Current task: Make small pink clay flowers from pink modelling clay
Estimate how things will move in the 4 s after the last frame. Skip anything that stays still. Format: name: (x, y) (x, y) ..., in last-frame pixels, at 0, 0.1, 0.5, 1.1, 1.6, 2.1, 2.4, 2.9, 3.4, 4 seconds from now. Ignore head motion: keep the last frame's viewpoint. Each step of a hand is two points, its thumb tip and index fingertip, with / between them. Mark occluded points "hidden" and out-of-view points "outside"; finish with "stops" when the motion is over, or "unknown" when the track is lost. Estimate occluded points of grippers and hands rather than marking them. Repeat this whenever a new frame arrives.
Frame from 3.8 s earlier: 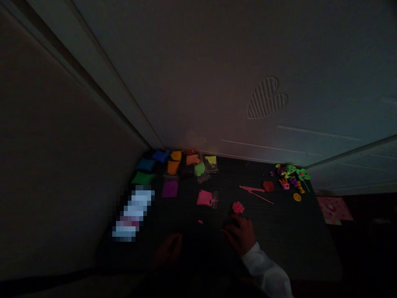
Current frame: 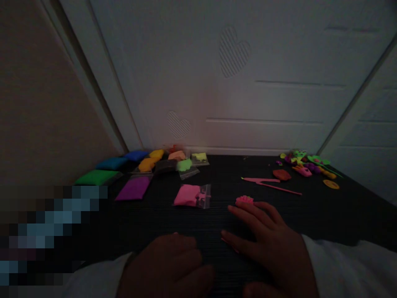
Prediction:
thin pink clay strip: (228, 243) (228, 243) (227, 241) (226, 237) (230, 237) (229, 256) (229, 251) (230, 244) stops
right hand: outside/(223, 238) (236, 277)/(221, 242) (232, 269)/(215, 254) outside/(224, 229) (241, 246)/(239, 238) (242, 268)/(240, 257) outside/(218, 251) outside/(223, 242) (236, 259)/(218, 249) outside/(221, 240)

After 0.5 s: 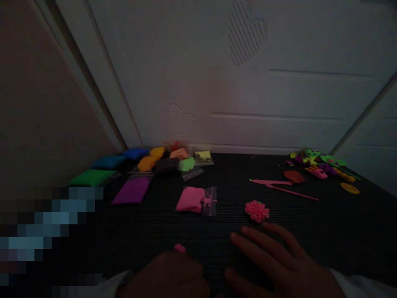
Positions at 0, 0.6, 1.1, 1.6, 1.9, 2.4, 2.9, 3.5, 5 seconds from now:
thin pink clay strip: (240, 255) (239, 252) (241, 249) (243, 273) (243, 267) (243, 258) stops
right hand: (246, 288)/(225, 270) outside/(235, 241) (254, 260)/(251, 250) (258, 290)/(255, 275) outside/(228, 268) outside/(234, 256) (250, 277)/(228, 264) outside/(232, 253) (254, 270)/(252, 269)

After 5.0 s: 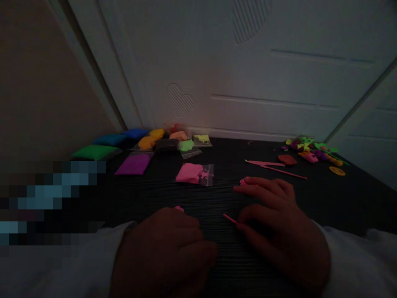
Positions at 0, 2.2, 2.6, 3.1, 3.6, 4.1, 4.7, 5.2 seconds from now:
thin pink clay strip: (232, 220) (233, 225) (233, 224) (232, 230) (238, 231) (233, 231) hidden hidden
bag of pink clay: (195, 174) (195, 174) (195, 174) (198, 176) (199, 177) (201, 177) stops
left hand: (207, 259)/(217, 261) (198, 232)/(207, 235) (189, 186)/(193, 159) (194, 183)/(195, 162) (195, 183)/(199, 168) (196, 183)/(200, 174) (193, 186)/(199, 182) (193, 186)/(198, 182)
right hand: (241, 226)/(240, 227) (245, 272)/(227, 217) (251, 232)/(240, 211) (244, 236)/(243, 235) (238, 249)/(243, 230) (238, 239)/(239, 237) (237, 255)/(221, 228) outside/(227, 222)

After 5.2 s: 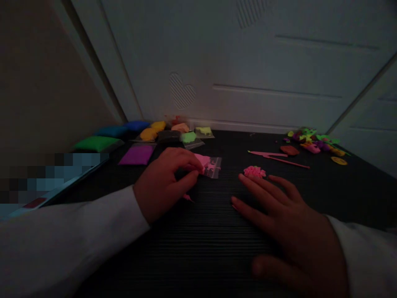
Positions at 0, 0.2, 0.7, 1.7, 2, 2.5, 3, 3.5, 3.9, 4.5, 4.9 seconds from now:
right hand: (247, 279)/(232, 207) (249, 272)/(230, 209) (251, 284)/(228, 211) (249, 258)/(232, 205) (249, 263)/(232, 205) (249, 266)/(228, 209) (251, 276)/(228, 209) (248, 256)/(231, 202) (247, 268)/(228, 206) (249, 272)/(228, 205) unknown

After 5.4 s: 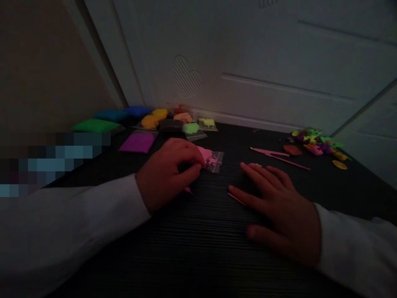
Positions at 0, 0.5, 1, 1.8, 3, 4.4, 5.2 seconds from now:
right hand: (243, 245)/(230, 196) (243, 259)/(225, 201) (242, 240)/(227, 196) (248, 221)/(236, 179) (249, 210)/(245, 206) (249, 253)/(230, 201) (245, 244)/(229, 194)

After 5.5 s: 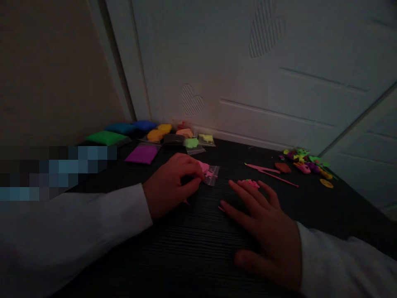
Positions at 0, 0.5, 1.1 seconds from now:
right hand: (232, 263)/(223, 206) (230, 273)/(217, 213) (229, 263)/(218, 210)

